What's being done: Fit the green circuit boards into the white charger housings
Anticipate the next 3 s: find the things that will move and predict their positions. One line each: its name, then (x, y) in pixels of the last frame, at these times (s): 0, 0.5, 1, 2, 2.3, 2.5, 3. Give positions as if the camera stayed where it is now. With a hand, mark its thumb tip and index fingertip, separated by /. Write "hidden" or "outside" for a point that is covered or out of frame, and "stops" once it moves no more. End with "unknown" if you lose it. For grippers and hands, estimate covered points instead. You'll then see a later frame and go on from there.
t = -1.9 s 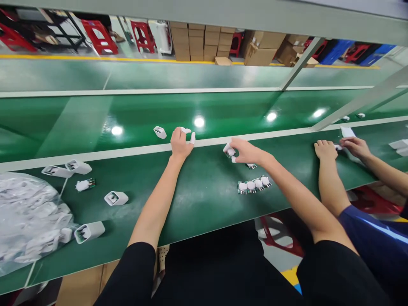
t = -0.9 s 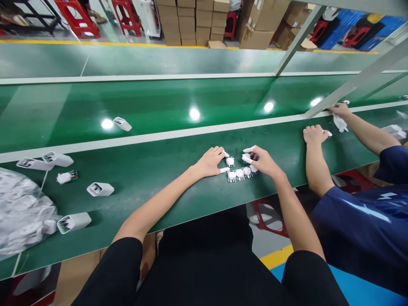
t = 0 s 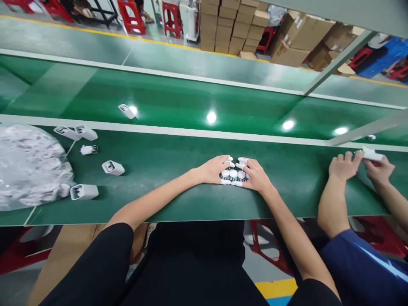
green circuit board with white cap: (231, 165) (179, 142) (179, 140) hidden hidden hidden hidden
green circuit board with white cap: (240, 166) (194, 142) (195, 144) hidden hidden hidden hidden
green circuit board with white cap: (225, 174) (177, 151) (175, 151) hidden hidden hidden hidden
green circuit board with white cap: (233, 174) (185, 152) (184, 151) hidden hidden hidden hidden
green circuit board with white cap: (242, 175) (194, 153) (192, 152) hidden hidden hidden hidden
green circuit board with white cap: (221, 164) (200, 153) (199, 153) hidden hidden hidden hidden
left hand: (227, 181)/(230, 170) (181, 151)/(184, 137) (172, 139)/(178, 138) (183, 151)/(185, 147) (183, 152)/(184, 147) (183, 153)/(184, 146) (188, 155)/(186, 150)
right hand: (232, 182)/(234, 168) (187, 160)/(191, 143) (196, 142)/(197, 142) (193, 153)/(189, 141) (194, 152)/(192, 142) (191, 157)/(190, 141) (191, 158)/(192, 146)

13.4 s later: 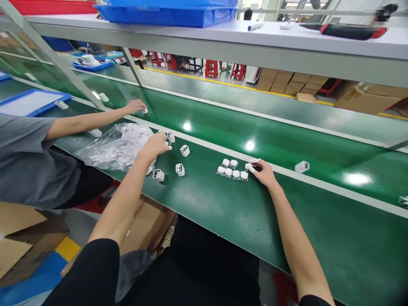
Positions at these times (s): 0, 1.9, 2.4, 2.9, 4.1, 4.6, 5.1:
white charger housing: (302, 167) hidden hidden (246, 145) (200, 129) stops
green circuit board with white cap: (168, 147) (218, 183) stops

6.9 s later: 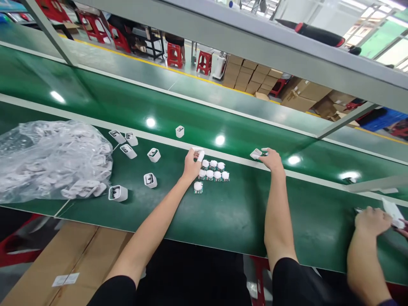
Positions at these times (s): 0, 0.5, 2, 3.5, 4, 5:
green circuit board with white cap: (252, 148) (256, 150) (241, 137) (234, 160) (234, 161) (227, 143)
white charger housing: (256, 154) (247, 143) (218, 120) (222, 147) (223, 148) (229, 140)
left hand: (203, 151)/(202, 152) (242, 159)/(231, 135) (236, 134)/(224, 140) (236, 153)/(229, 152) (235, 154)/(229, 153) (247, 158)/(234, 152)
right hand: (254, 156)/(260, 153) (239, 150)/(239, 139) (229, 155)/(246, 129) (228, 169)/(247, 149) (229, 168)/(246, 148) (224, 166)/(235, 129)

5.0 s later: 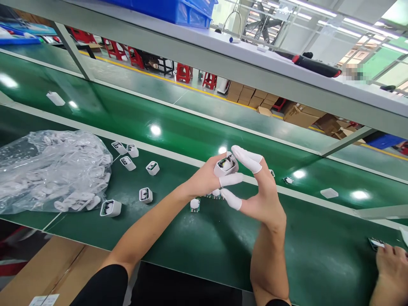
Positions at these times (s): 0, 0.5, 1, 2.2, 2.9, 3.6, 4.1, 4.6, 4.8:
green circuit board with white cap: (226, 163) (240, 165) hidden hidden hidden hidden (216, 190) (212, 190) hidden
white charger housing: (225, 167) (237, 175) (220, 149) (187, 170) (186, 175) (211, 194) (214, 207) (210, 208) (205, 202)
left hand: (245, 182)/(233, 173) (235, 178)/(241, 163) (214, 142)/(218, 145) (192, 172)/(190, 164) (191, 177)/(189, 177) (217, 188)/(205, 180) (221, 199)/(203, 197) (217, 197)/(201, 197) (212, 192)/(201, 189)
right hand: (222, 189)/(233, 153) (237, 178)/(240, 161) (252, 177)/(270, 149) (280, 176)/(298, 159) (296, 192)/(321, 176) (226, 196)/(229, 167) (224, 211)/(229, 192) (222, 214)/(231, 208) (215, 207)/(220, 200)

